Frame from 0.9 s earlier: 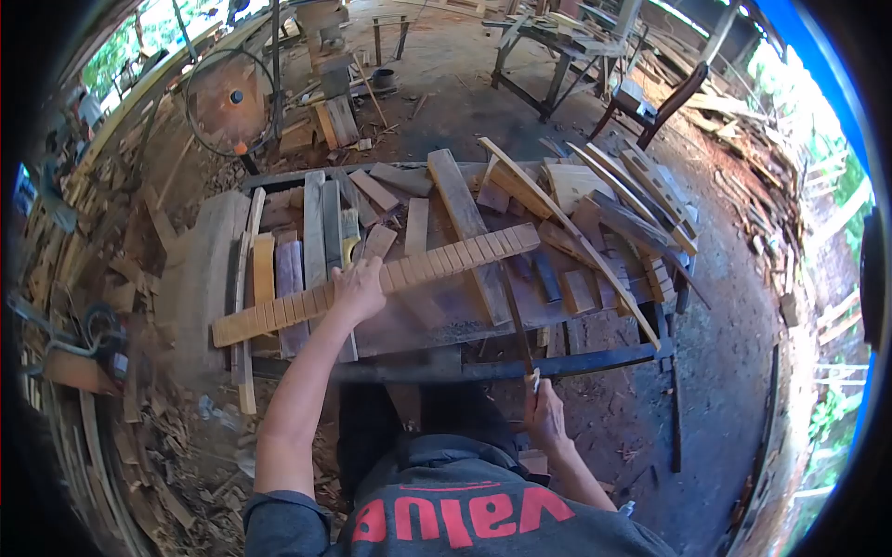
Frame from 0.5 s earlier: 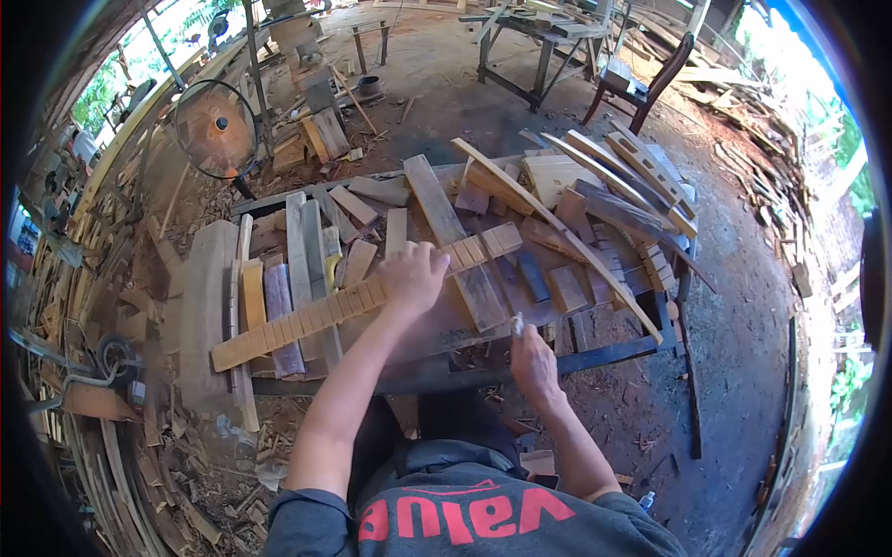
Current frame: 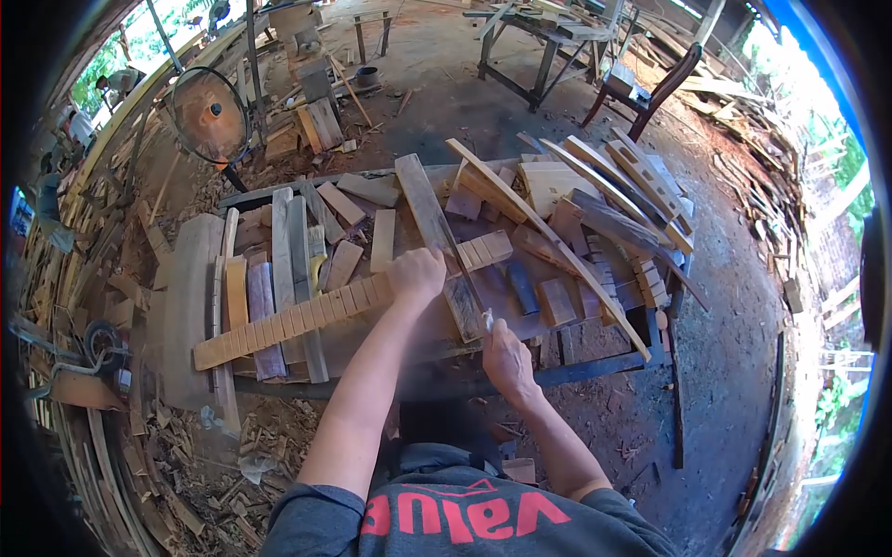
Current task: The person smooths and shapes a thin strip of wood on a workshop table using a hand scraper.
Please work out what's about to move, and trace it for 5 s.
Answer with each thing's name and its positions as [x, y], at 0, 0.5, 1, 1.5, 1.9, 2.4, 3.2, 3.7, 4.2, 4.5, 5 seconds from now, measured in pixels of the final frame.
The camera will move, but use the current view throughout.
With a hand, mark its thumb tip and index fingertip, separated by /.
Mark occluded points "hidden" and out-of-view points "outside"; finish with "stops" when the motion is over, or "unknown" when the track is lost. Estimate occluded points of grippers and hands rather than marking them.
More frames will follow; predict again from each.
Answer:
long slotted wooden fretboard: [355, 298] [346, 302] [336, 305] [335, 303] [337, 308] [336, 306] [354, 304] [360, 302] [360, 303] [339, 310] [327, 309]
narrow dark hand saw with pale handle: [470, 281] [461, 260] [449, 246] [451, 248] [445, 237] [455, 257] [449, 246] [457, 256] [576, 327] [576, 297] [507, 305]
left hand: [434, 250]/[425, 265] [431, 248]/[425, 262] [436, 240]/[430, 266] [430, 236]/[429, 258] [434, 246]/[431, 267] [436, 240]/[432, 264] [436, 247]/[428, 269] [438, 242]/[428, 265] [442, 246]/[429, 255] [429, 285]/[405, 260] [376, 316]/[359, 277]
right hand: [489, 334]/[497, 335] [481, 303]/[483, 303] [472, 292]/[479, 293] [476, 297]/[484, 300] [467, 280]/[474, 283] [478, 304]/[487, 309] [475, 295]/[479, 294] [483, 309]/[486, 308] [576, 381]/[580, 382] [578, 361]/[580, 367] [523, 366]/[529, 371]

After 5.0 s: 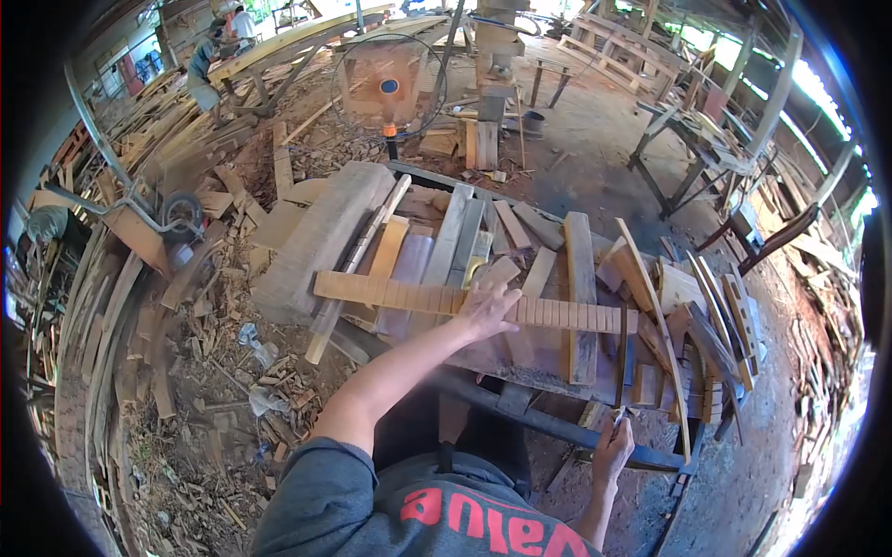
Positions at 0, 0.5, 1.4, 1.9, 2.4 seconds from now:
long slotted wooden fretboard: [477, 305] [475, 260] [475, 239] stops
narrow dark hand saw with pale handle: [622, 368] [615, 367] [586, 341] [567, 346] [554, 344]
thin flat grey-brown wood strip: [339, 288] [339, 288] [346, 273] [337, 292] [345, 323]
left hand: [514, 331]/[516, 293] [515, 296]/[526, 262] [349, 274]/[336, 267] [339, 295]/[328, 293] [332, 329]/[349, 324]
right hand: [612, 421]/[613, 427] [605, 422]/[606, 428] [585, 400]/[589, 409] [569, 406]/[572, 409] [567, 403]/[570, 404]

